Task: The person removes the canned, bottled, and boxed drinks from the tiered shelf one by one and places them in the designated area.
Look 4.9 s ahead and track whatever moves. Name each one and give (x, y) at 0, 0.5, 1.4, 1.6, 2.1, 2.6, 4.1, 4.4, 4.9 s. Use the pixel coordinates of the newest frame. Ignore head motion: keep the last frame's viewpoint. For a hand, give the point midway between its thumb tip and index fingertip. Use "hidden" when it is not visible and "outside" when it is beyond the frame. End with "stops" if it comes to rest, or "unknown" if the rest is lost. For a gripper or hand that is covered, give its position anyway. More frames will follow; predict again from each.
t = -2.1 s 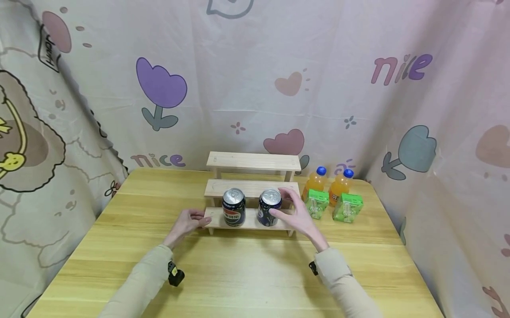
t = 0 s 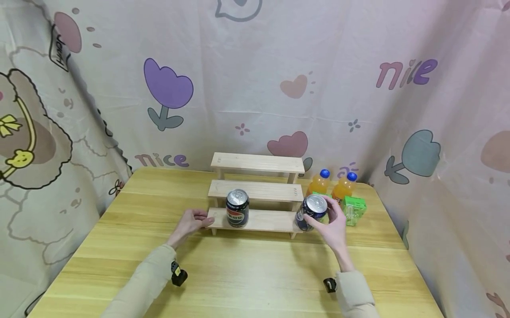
dark blue soda can: (312, 212) (340, 220) (356, 228) stops
right hand: (309, 208) (340, 216) (356, 222) (357, 223) (357, 223) (357, 223) (268, 203) (251, 204) (234, 205)

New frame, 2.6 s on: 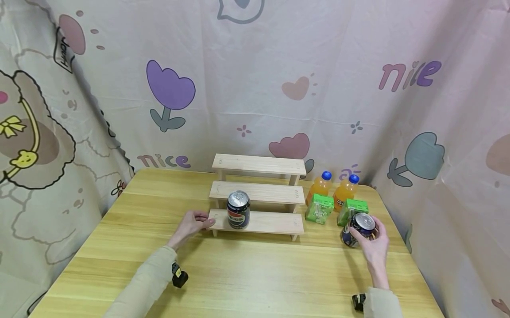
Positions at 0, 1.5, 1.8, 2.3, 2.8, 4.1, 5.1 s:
black soda can with red logo: (238, 209) (238, 209) (238, 209) (238, 209) (237, 208) (251, 206) (305, 210)
right hand: (359, 225) (268, 205) (252, 205) (235, 207) (230, 203) (242, 200) (301, 204)

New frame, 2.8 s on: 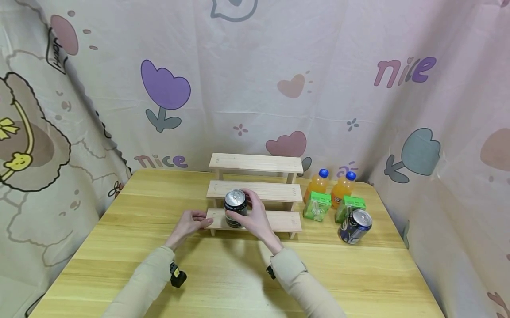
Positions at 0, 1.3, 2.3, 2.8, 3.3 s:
black soda can with red logo: (235, 208) (249, 205) (302, 208) (322, 216) (323, 222)
right hand: (227, 202) (239, 199) (298, 203) (319, 210) (319, 217)

